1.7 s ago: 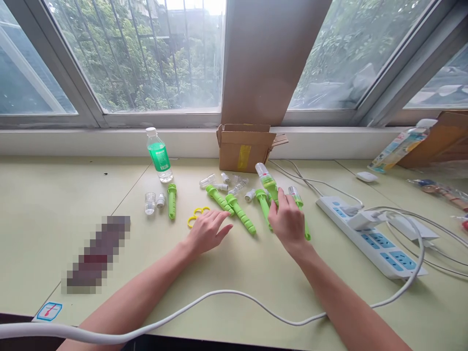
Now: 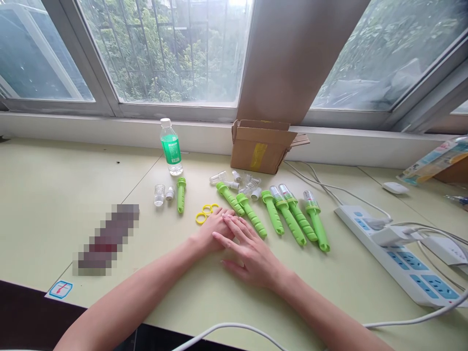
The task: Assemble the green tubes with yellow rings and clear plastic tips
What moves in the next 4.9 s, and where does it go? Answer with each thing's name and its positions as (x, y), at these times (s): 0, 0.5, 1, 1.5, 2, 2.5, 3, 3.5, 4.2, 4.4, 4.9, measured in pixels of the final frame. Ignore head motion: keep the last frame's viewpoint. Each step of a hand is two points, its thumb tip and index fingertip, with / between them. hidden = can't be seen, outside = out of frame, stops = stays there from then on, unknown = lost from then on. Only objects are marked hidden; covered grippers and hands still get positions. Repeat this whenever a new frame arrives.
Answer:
left hand: (238, 231)/(239, 225) (239, 232)/(240, 225) (237, 232)/(242, 226) (224, 221)/(218, 212) (213, 225)/(222, 219) (219, 221)/(225, 217) (222, 221)/(230, 217) (226, 222)/(233, 221) (236, 224)/(232, 226) (235, 222)/(232, 225) (238, 227)/(235, 218)
right hand: (227, 261)/(214, 235) (232, 254)/(214, 235) (230, 254)/(216, 233) (239, 233)/(235, 211) (241, 232)/(238, 214) (242, 233)/(238, 216) (242, 233)/(238, 216) (242, 234)/(238, 216) (242, 234)/(238, 216) (241, 234)/(238, 217) (260, 230)/(244, 211)

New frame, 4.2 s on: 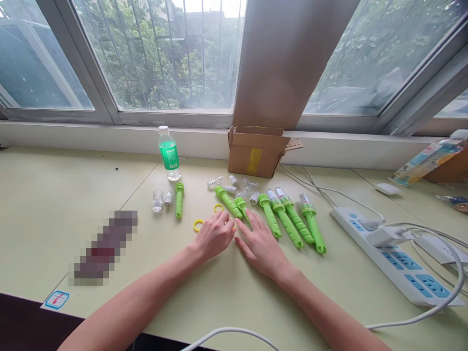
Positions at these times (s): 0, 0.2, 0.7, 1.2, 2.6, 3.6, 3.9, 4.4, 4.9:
green ribbed tube: (244, 211) (244, 211) (245, 214) (242, 213) (239, 224) (236, 224) stops
right hand: (240, 238)/(235, 220) (239, 238)/(236, 221) (258, 234)/(241, 215) (255, 231)/(242, 214) (245, 233)/(238, 219) (242, 237)/(233, 221) stops

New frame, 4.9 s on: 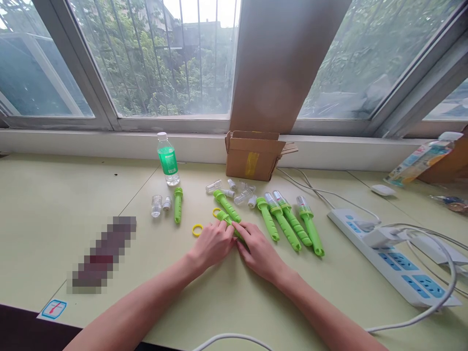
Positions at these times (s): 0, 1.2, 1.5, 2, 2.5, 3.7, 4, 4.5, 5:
green ribbed tube: (234, 228) (247, 221) (253, 222) (246, 226) (250, 221) (245, 226) stops
left hand: (233, 237)/(229, 237) (231, 238)/(227, 237) (229, 237)/(227, 238) (232, 239)/(227, 236) (224, 226)/(223, 224) (223, 213)/(221, 214) (225, 215)/(223, 213) (226, 216)/(224, 213) (222, 214)/(225, 214)
right hand: (240, 241)/(230, 224) (250, 232)/(252, 218) (254, 235)/(264, 224) (258, 223)/(254, 228) (262, 218)/(258, 225) (255, 221)/(251, 229) stops

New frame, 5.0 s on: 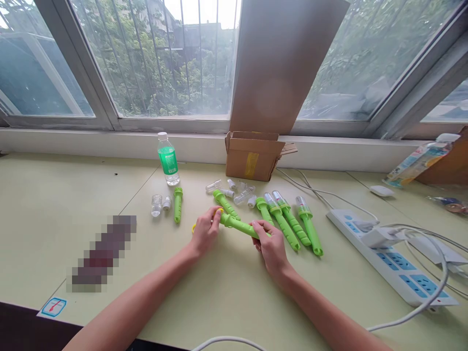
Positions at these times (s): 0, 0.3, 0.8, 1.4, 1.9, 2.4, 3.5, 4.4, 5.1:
left hand: (222, 214)/(225, 213) (230, 218)/(229, 213) (232, 222)/(220, 210) (232, 221)/(221, 212) (232, 222)/(223, 213) (232, 223)/(223, 214) (233, 223)/(224, 216) (231, 221)/(219, 215) (234, 226)/(220, 216)
right hand: (253, 222)/(250, 230) (254, 221)/(250, 228) (243, 227)/(241, 225) (243, 227)/(242, 227) (244, 227)/(242, 227) (244, 227)/(242, 228) (243, 227)/(242, 228) (245, 226)/(243, 227) (248, 224)/(246, 226)

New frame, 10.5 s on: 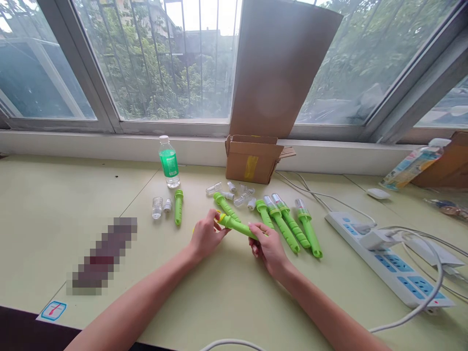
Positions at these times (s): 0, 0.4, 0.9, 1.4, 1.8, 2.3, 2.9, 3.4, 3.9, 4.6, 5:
yellow ring: (222, 218) (221, 219) (221, 220) (222, 217) (223, 214) (224, 214) (227, 216) (227, 217) (227, 217) (229, 214) (230, 214)
right hand: (250, 224)/(250, 234) (249, 225)/(249, 234) (248, 225)/(248, 233) (249, 224)/(248, 232) (251, 223)/(250, 233) (251, 223)/(252, 235) (241, 234)/(248, 245) (242, 233)/(247, 247) (243, 231)/(244, 247) (240, 236)/(245, 241) (247, 229)/(243, 244)

